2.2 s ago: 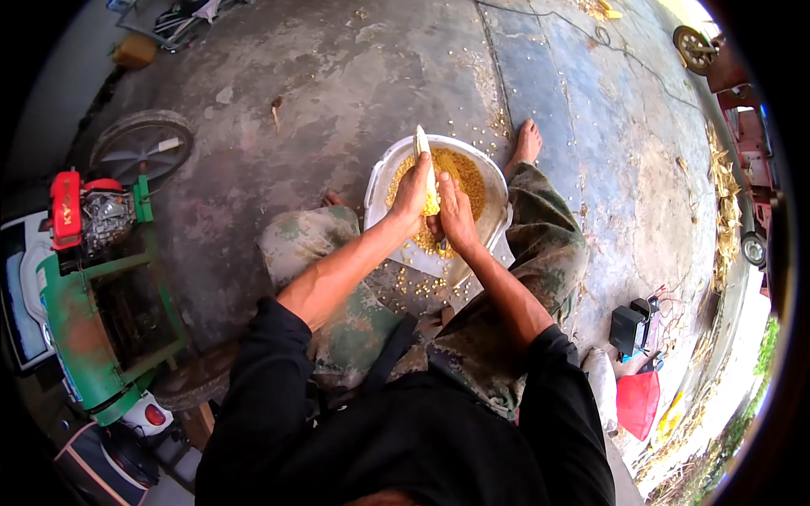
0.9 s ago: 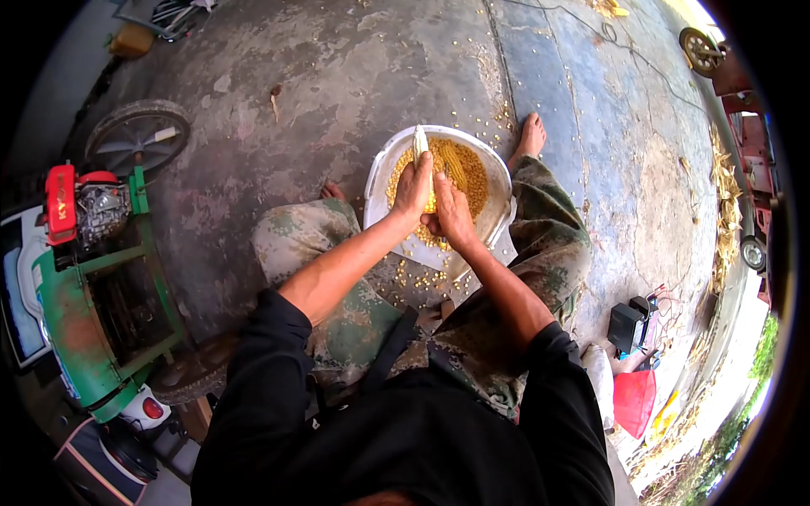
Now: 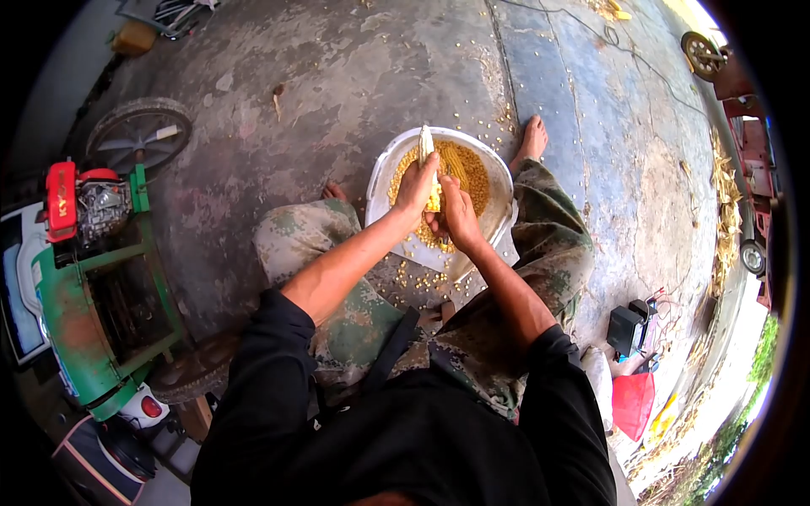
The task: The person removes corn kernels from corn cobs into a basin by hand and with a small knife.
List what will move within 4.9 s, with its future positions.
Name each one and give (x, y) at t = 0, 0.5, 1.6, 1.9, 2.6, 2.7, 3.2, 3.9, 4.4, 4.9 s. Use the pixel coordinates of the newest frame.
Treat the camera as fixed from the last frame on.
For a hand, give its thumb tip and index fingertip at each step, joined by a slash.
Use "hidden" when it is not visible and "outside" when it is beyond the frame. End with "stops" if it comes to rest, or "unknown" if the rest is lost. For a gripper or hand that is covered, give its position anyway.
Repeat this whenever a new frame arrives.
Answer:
pale, nearly shelled corn cob: (430, 168) (428, 169) (416, 169) (420, 170) (422, 168) (422, 169) (422, 165) (475, 218) hidden hidden
left hand: (433, 155)/(437, 167) (431, 156)/(427, 164) (415, 155)/(424, 169) (421, 157)/(424, 174) (417, 151)/(422, 160) (420, 153)/(425, 164) (426, 154)/(425, 164) (446, 189)/(439, 176) (445, 183)/(442, 178) (436, 160)/(440, 154)
right hand: (449, 177)/(429, 188) (444, 180)/(428, 191) (440, 180)/(425, 199) (442, 184)/(433, 188) (461, 170)/(448, 169) (461, 172)/(451, 169) (452, 176)/(445, 180) (490, 253)/(493, 232) unknown

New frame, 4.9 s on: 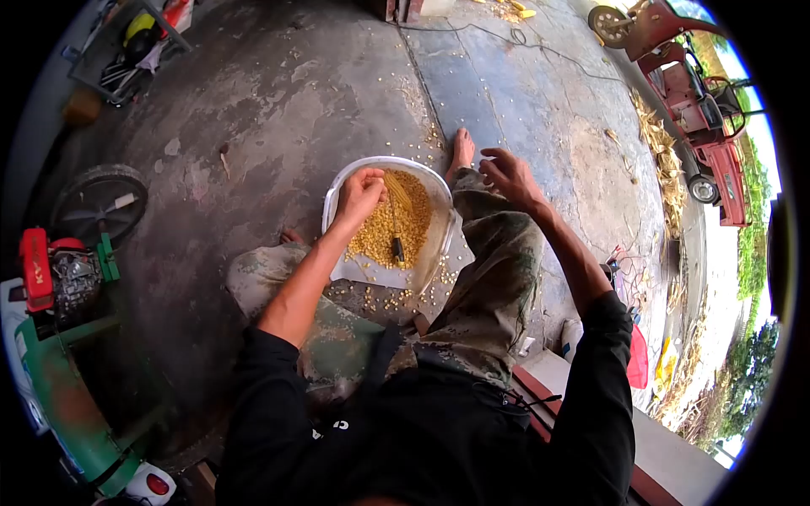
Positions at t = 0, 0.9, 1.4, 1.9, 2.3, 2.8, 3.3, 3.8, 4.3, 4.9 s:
full yellow corn cob: (399, 192) (394, 187) (388, 194) (374, 212) (353, 190) (337, 184) (336, 176) (341, 180) (343, 183) (355, 187)
left hand: (379, 181)/(382, 175) (346, 182)/(344, 175) (366, 192)/(358, 183) (384, 222)/(365, 208) (363, 202)/(342, 195) (351, 192)/(333, 186) (350, 173)/(347, 180) (338, 165)/(350, 182) (332, 172)/(350, 177) (359, 177)/(364, 178)
right hand: (485, 164)/(484, 157) (396, 203)/(406, 195) (406, 182)/(410, 193) (395, 180)/(390, 185) (368, 252)/(372, 250) (353, 252)/(356, 245) (395, 220)/(400, 225) (562, 128)/(560, 130) (393, 244)/(401, 241) (394, 228)/(403, 232)

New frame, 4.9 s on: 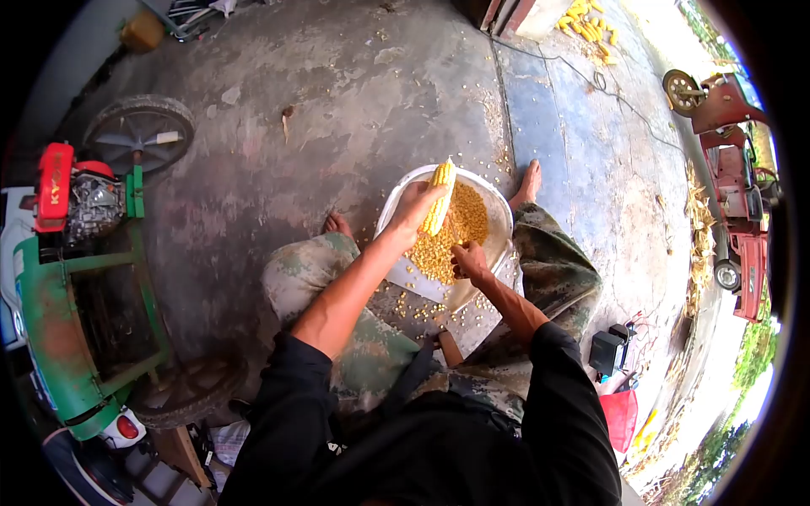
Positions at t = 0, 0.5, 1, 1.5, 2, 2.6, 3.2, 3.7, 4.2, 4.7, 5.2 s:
full yellow corn cob: (439, 197) (422, 222) (429, 232) stops
small black-handled knife: (463, 244) (478, 262) (470, 264) (464, 266) (462, 264) (461, 264) (460, 263) (459, 262) (458, 260) (454, 259) (449, 253)
left hand: (446, 189)/(447, 190) (418, 204)/(431, 213) (424, 216)/(432, 223) (423, 213)/(434, 219) (420, 213)/(433, 217) (418, 214)/(432, 220) stops
right hand: (454, 244)/(460, 250) (486, 264)/(479, 256) (478, 279)/(477, 268) (473, 282)/(472, 268) stops

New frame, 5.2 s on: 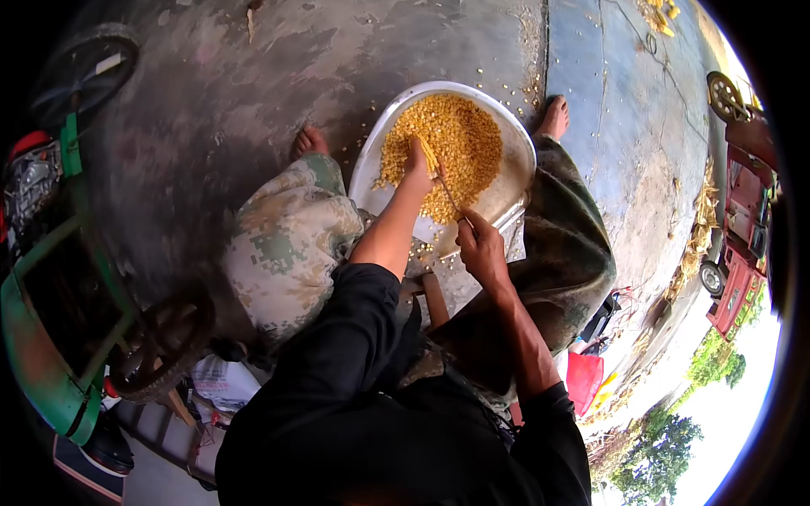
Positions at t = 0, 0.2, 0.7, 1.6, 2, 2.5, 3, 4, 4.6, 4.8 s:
small black-handled knife: (458, 213) (458, 216) (452, 214) (468, 197) (462, 208) (450, 199) (449, 194) (439, 155) (469, 199) (458, 200)
right hand: (464, 225)/(464, 214) (466, 230)/(467, 217) (459, 224)/(458, 213) (487, 200)/(476, 196) (474, 217)/(470, 209) (458, 209)/(456, 199) (456, 202)/(455, 189) (444, 155)/(441, 152) (474, 216)/(474, 206) (468, 212)/(467, 203)

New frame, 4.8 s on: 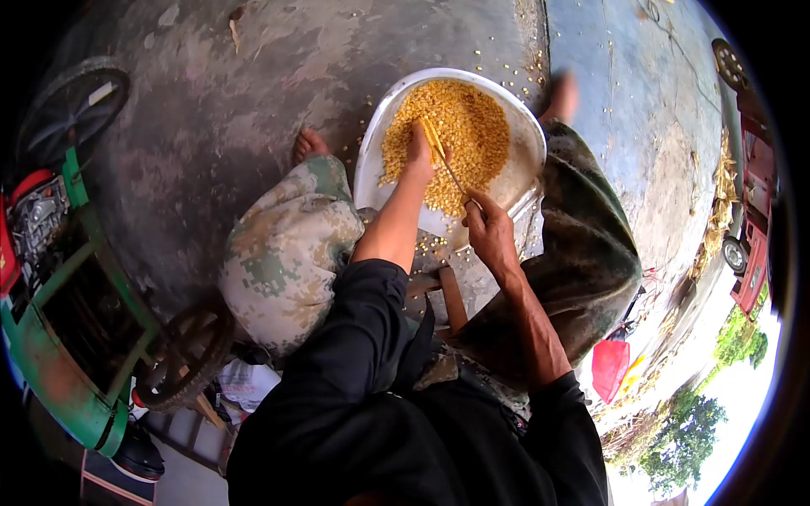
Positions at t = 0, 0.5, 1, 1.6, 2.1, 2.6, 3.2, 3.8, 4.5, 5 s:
full yellow corn cob: (432, 140) (446, 154) (443, 159) (504, 211) (499, 199) (483, 171) (489, 167) (490, 172) (486, 167) (484, 177)
small black-handled knife: (463, 194) (465, 166) (487, 152) (491, 159) (495, 166) stops
left hand: (411, 121)/(437, 132) (435, 132)/(441, 150) (453, 134)/(450, 153) (535, 185)/(532, 202) (549, 182)/(540, 179) (523, 171)/(500, 135) (524, 169)/(507, 128) (537, 170)/(507, 127) (525, 164)/(502, 127) (527, 158)/(506, 127)
right hand: (474, 206)/(473, 195) (469, 177)/(469, 168) (494, 171)/(508, 154) (562, 155)/(527, 171) (554, 147)/(522, 133) (548, 143)/(514, 125) (540, 146)/(515, 119) (542, 134)/(514, 117) (540, 139)/(509, 119) (535, 137)/(504, 123)

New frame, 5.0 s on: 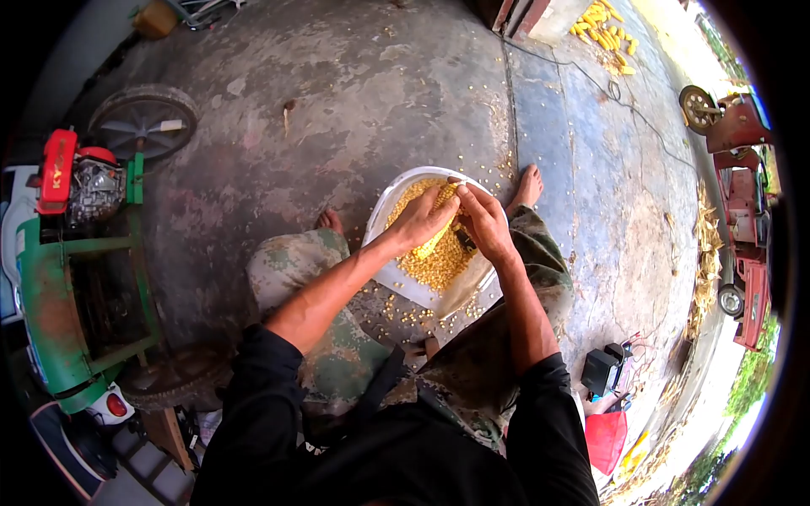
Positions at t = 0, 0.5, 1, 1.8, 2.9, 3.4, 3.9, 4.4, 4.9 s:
full yellow corn cob: (437, 220) (437, 215) (435, 208) (432, 200) (432, 200) (432, 200) (427, 198) (424, 197) (419, 192)
left hand: (459, 201)/(453, 191) (460, 208)/(446, 185) (456, 215)/(440, 182) (439, 159)/(444, 180) (437, 160)/(442, 177) (432, 158)/(439, 180) (427, 155)/(433, 178) (426, 157)/(429, 176) (415, 149)/(422, 172)
right hand: (464, 189)/(449, 187) (466, 197)/(452, 184) (472, 196)/(460, 192) (449, 190)/(435, 200) (448, 198)/(439, 196) (459, 195)/(435, 218) (451, 199)/(429, 213) (442, 200)/(426, 220) (438, 215)/(419, 215)

